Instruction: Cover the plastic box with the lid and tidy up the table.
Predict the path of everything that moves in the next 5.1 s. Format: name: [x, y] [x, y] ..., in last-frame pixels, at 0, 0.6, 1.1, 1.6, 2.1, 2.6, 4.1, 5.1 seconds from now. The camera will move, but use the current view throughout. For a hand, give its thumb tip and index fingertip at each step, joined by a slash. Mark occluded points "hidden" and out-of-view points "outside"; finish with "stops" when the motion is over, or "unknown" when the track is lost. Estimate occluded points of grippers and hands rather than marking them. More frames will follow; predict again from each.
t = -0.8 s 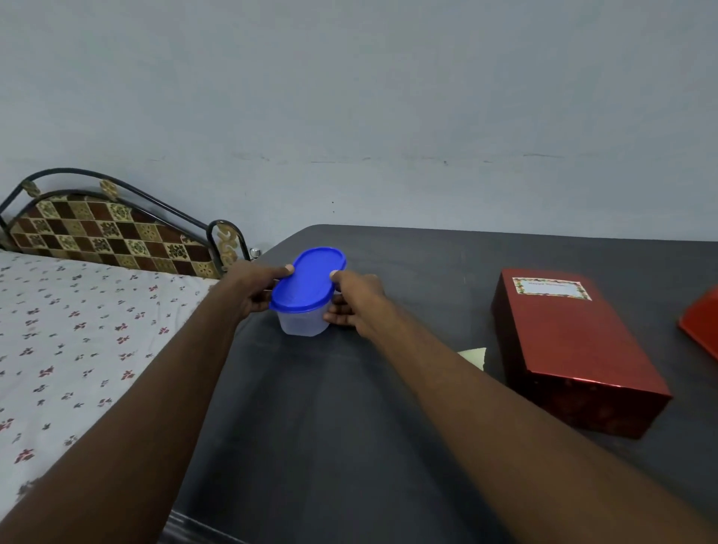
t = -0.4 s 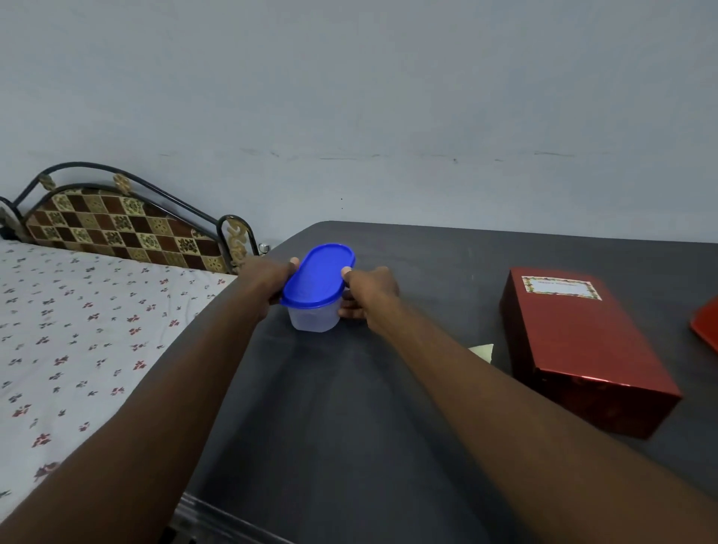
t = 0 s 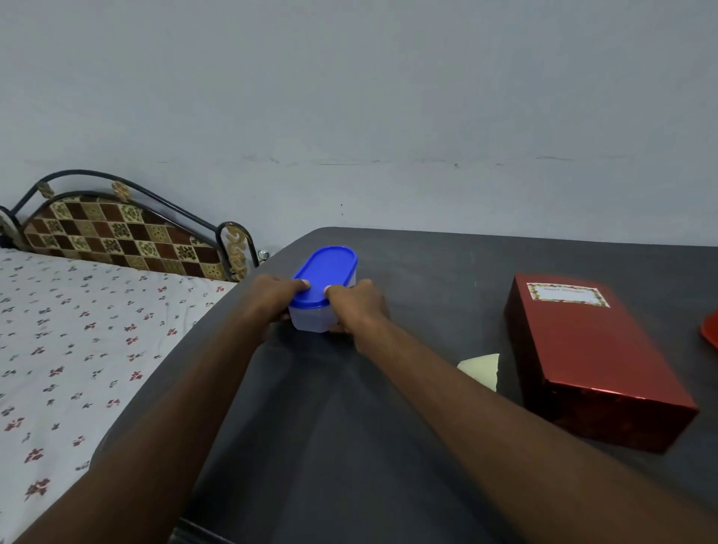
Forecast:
clear plastic box with blue lid: [323, 286] [328, 253] stops
orange-red tape dispenser: [711, 330] [711, 330] [711, 330] [711, 330] [679, 344] [683, 346] outside outside
left hand: [308, 280]/[297, 291] [316, 248]/[308, 257] [317, 237]/[307, 259] [469, 245]/[450, 237] outside outside outside [600, 363]/[569, 329]
right hand: [329, 290]/[337, 295] [337, 251]/[345, 256] [349, 242]/[361, 252] [548, 255]/[558, 240] outside outside outside [619, 362]/[620, 339]

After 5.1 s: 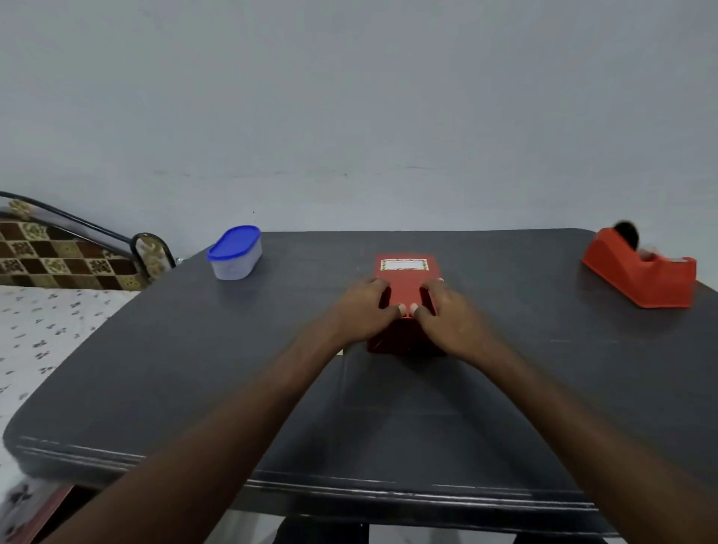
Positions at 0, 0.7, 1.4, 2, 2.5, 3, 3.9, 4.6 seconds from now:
shiny red box with white label: [405, 297] [407, 249] [409, 236] stops
pale yellow paper scrap: [341, 352] [341, 352] [341, 352] [336, 337] [348, 165] outside outside outside
left hand: [402, 304]/[392, 287] [405, 251]/[399, 243] [364, 263]/[360, 267] [330, 311]/[339, 314] [344, 149]/[352, 154] outside outside outside
right hand: [413, 301]/[421, 289] [413, 249]/[419, 240] [386, 249]/[387, 241] [348, 321]/[349, 318] [354, 164]/[356, 156] outside outside outside

